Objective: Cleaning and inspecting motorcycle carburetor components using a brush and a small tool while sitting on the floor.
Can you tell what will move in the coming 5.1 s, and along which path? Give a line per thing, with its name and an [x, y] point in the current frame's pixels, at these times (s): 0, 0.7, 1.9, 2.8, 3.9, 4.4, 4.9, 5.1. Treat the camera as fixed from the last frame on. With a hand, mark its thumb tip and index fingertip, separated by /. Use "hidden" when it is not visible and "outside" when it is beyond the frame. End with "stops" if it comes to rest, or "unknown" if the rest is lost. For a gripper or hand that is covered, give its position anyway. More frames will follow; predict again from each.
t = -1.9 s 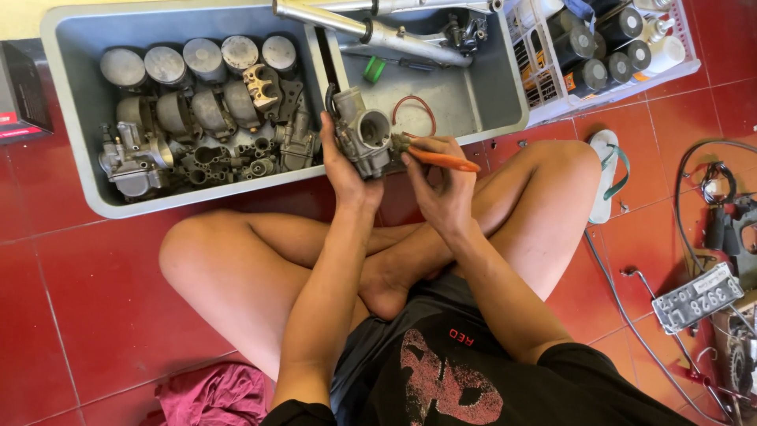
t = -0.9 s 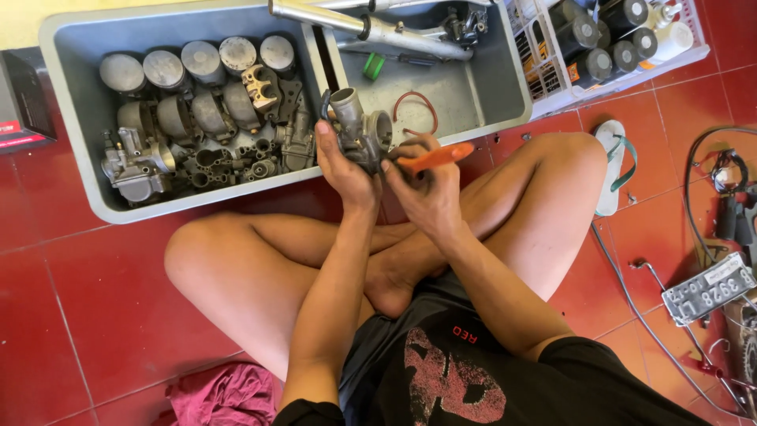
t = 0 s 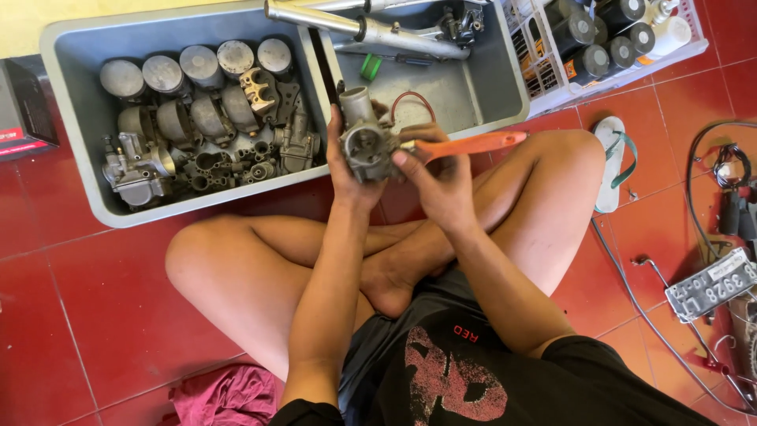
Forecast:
grey metal carburetor body: [367, 138] [381, 139] [370, 135] [366, 136] [370, 144] [377, 142] [336, 126] [343, 124]
orange-handled brush: [455, 147] [466, 145] [511, 110] [475, 162] [420, 204] [421, 169] [464, 151] [454, 157]
left hand: [327, 105]/[373, 100] [323, 117]/[358, 118] [317, 110]/[350, 101] [319, 117]/[350, 107] [361, 141]/[363, 124] [355, 133]/[363, 117] [295, 116]/[326, 102] [300, 114]/[334, 103]
right hand: [393, 156]/[401, 141] [413, 142]/[419, 134] [438, 113]/[444, 99] [408, 158]/[415, 144] [401, 172]/[395, 155] [407, 168]/[403, 157] [405, 160]/[413, 144] [405, 155]/[410, 140]

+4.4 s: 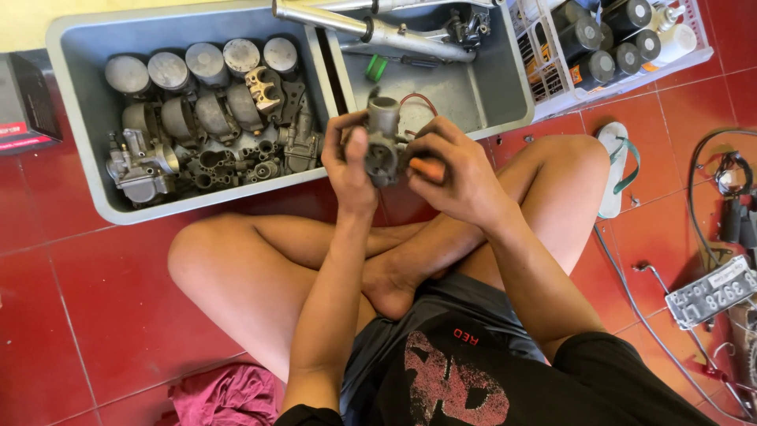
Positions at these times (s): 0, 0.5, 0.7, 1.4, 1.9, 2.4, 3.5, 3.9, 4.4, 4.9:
grey metal carburetor body: [381, 142] [340, 124] [347, 122] [369, 124] [354, 141] [360, 145] [230, 142] [308, 125] [315, 134] [327, 140]
orange-handled brush: [426, 169] [468, 149] [454, 156] [468, 165] [516, 187] [495, 198] [351, 167] [357, 203] stops
left hand: [359, 133]/[367, 116] [298, 114]/[330, 100] [304, 112]/[338, 101] [346, 120]/[370, 106] [319, 158]/[336, 88] [343, 176]/[335, 70] [209, 167]/[216, 112] [282, 144]/[314, 104] [280, 144]/[315, 108] [317, 158]/[344, 112]
right hand: [411, 168]/[407, 157] [409, 160]/[417, 144] [410, 155]/[414, 140] [406, 153]/[413, 137] [438, 168]/[461, 149] [422, 195]/[439, 171] [405, 198]/[414, 203] [397, 193]/[394, 180] [386, 212]/[385, 200] [401, 204]/[394, 183]

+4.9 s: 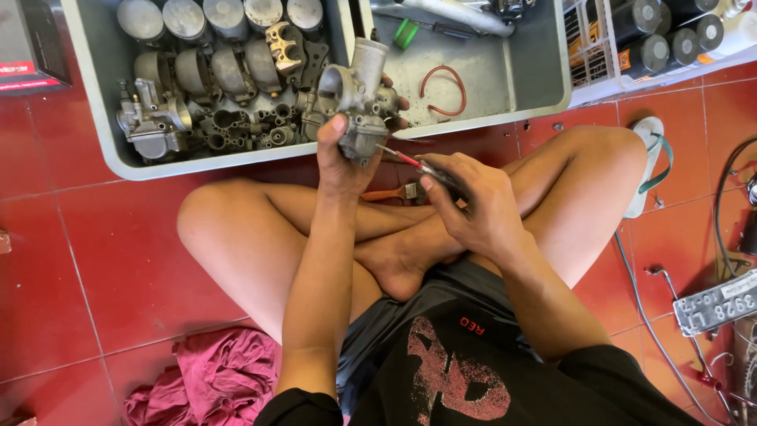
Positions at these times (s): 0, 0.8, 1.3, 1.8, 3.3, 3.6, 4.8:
grey metal carburetor body: [355, 102] [360, 104] [380, 103] [371, 104] [338, 105] [344, 116] [375, 120]
small red and silver screwdriver: [423, 167] [420, 182] [419, 175] [407, 168] hidden [417, 166] [438, 159]
left hand: [343, 121]/[377, 73] [359, 124]/[372, 73] [392, 129]/[377, 82] [375, 112]/[365, 87] [299, 113]/[350, 69] [301, 124]/[351, 79] [385, 156]/[376, 86]
right hand: [427, 184]/[423, 160] [426, 198]/[419, 170] [429, 179]/[413, 188] [430, 182]/[406, 153] [409, 172]/[414, 155] [424, 176]/[423, 161] [433, 171]/[422, 140]

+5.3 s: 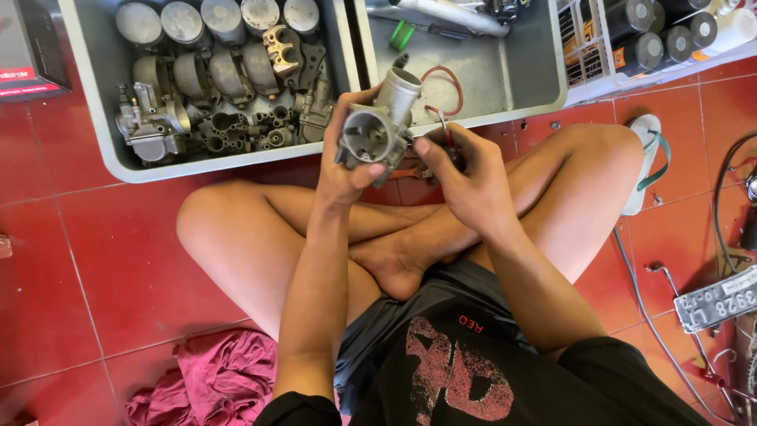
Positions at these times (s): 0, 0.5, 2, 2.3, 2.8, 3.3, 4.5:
grey metal carburetor body: [377, 125] [389, 130] [350, 108] [321, 100] [300, 108] [302, 93] [322, 125]
small red and silver screwdriver: [450, 142] [446, 134] [415, 156] [406, 199] stops
left hand: [386, 171]/[377, 84] [409, 184]/[394, 96] [360, 131]/[348, 73] [288, 112]/[318, 70] [250, 113]/[299, 70] [252, 98]/[284, 59] [255, 131]/[322, 90]
right hand: [419, 143]/[416, 152] [411, 145]/[419, 146] [402, 168]/[407, 158] [407, 173]/[412, 165] [430, 162]/[418, 155] [428, 116]/[423, 115] [397, 190]/[408, 172]

